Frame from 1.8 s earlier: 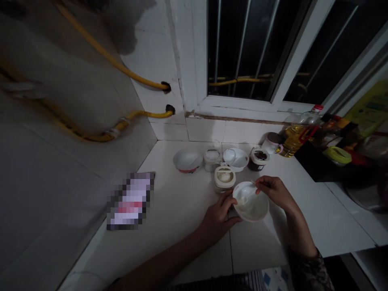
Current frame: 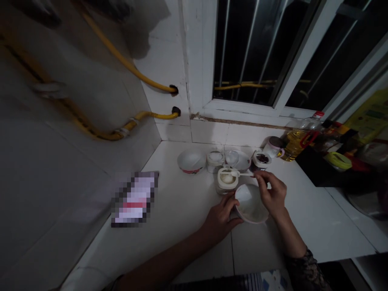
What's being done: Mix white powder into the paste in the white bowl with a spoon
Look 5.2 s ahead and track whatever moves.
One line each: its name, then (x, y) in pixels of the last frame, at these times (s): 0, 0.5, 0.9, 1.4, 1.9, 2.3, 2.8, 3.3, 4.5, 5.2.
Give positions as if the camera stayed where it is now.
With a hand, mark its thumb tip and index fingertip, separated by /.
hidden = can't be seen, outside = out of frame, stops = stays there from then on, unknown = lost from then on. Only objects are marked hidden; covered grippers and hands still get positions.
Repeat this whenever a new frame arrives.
small white plastic spoon: (244, 175) (248, 198) (249, 201) (253, 196) (250, 198) (254, 196) (250, 174) (238, 179) (237, 179) (256, 195)
right hand: (258, 177)/(255, 175) (253, 190)/(249, 193) (251, 192)/(250, 196) (258, 186)/(257, 189) (255, 189)/(253, 192) (260, 186)/(259, 188) (260, 171)/(259, 172) (248, 181)/(239, 180) (252, 187)/(242, 183) (263, 186)/(263, 189)

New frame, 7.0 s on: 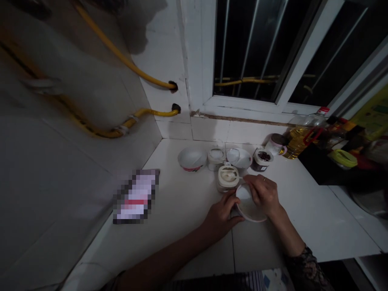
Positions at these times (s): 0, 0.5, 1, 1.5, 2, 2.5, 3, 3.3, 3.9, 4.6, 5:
small white plastic spoon: (239, 177) (253, 188) (252, 196) (256, 186) (240, 175) (254, 187) (254, 199) (253, 196) (252, 196) (255, 194) (241, 174)
right hand: (250, 183)/(243, 182) (258, 185)/(256, 187) (259, 184)/(259, 187) (263, 179)/(262, 179) (251, 179)/(244, 178) (262, 180)/(260, 183) (258, 187)/(257, 192) (260, 185)/(260, 188) (256, 187)/(255, 190) (262, 184)/(261, 184) (252, 175)/(248, 175)

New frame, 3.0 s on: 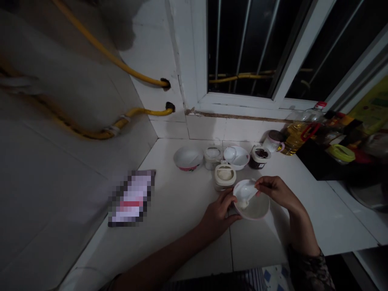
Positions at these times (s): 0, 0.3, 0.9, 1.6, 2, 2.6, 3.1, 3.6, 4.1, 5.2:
small white plastic spoon: (251, 196) (251, 194) (249, 194) (253, 192) (238, 172) (250, 183) (243, 198) (245, 188) (248, 190) (250, 194)
left hand: (240, 216)/(238, 205) (240, 216)/(237, 204) (241, 216)/(238, 204) (240, 216)/(238, 204) (240, 217)/(238, 204) (240, 217)/(238, 204) (240, 218)/(233, 194) (239, 217)/(234, 194) (238, 217)/(238, 201) (240, 217)/(238, 201)
right hand: (255, 185)/(255, 189) (257, 183)/(257, 185) (253, 185)/(252, 187) (259, 181)/(258, 181) (249, 172)/(245, 172) (257, 179)/(254, 181) (251, 192)/(243, 195) (253, 187)/(244, 189) (255, 184)/(251, 187) (257, 183)/(256, 185)

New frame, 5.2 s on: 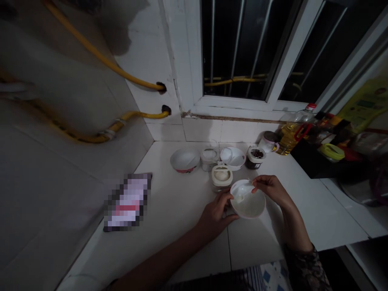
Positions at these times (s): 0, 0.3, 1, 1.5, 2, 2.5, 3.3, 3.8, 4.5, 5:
small white plastic spoon: (246, 193) (247, 193) (233, 173) (248, 191) (248, 194) (246, 200) (252, 192) (240, 169) (247, 176) (244, 201)
right hand: (253, 183)/(252, 185) (254, 183)/(254, 183) (243, 179)/(237, 178) (253, 184)/(250, 188) (255, 182)/(255, 184) (249, 190)/(250, 193) (259, 185)/(257, 184) (252, 165)/(251, 167) (259, 172)/(258, 172) (250, 194)/(247, 198)

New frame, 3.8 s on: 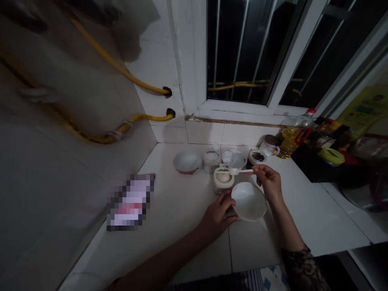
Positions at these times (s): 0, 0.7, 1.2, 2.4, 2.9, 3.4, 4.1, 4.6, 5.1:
white bowl with red outside: (249, 201) (249, 201) (249, 204) (250, 204) (252, 207) (252, 207) (254, 212) stops
small white plastic spoon: (242, 171) (249, 179) (246, 203) (258, 197) (259, 215) (258, 217) (251, 217) (254, 206) (258, 220)
left hand: (239, 217)/(236, 208) (240, 219)/(236, 209) (241, 218)/(238, 210) (239, 218)/(238, 212) (238, 219)/(240, 215) (240, 220)/(238, 215) (242, 225)/(240, 218) stops
right hand: (253, 168)/(252, 170) (260, 174)/(260, 175) (251, 196)/(248, 200) (272, 204)/(265, 200) (276, 225)/(264, 217) (270, 231)/(263, 223) (261, 219)/(253, 217) (263, 214)/(258, 212) (271, 224)/(267, 221)

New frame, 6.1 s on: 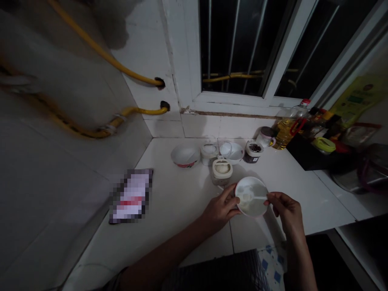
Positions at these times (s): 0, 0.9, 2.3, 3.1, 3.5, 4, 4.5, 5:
small white plastic spoon: (257, 198) (254, 180) (261, 189) (256, 192) (254, 192) (249, 195) (255, 191) (239, 162)
right hand: (268, 194)/(267, 197) (266, 178)/(265, 180) (268, 184)/(266, 183) (266, 187)/(265, 191) (264, 187)/(264, 190) (256, 189)/(255, 195) (265, 187)/(264, 189) (250, 161)/(247, 160)

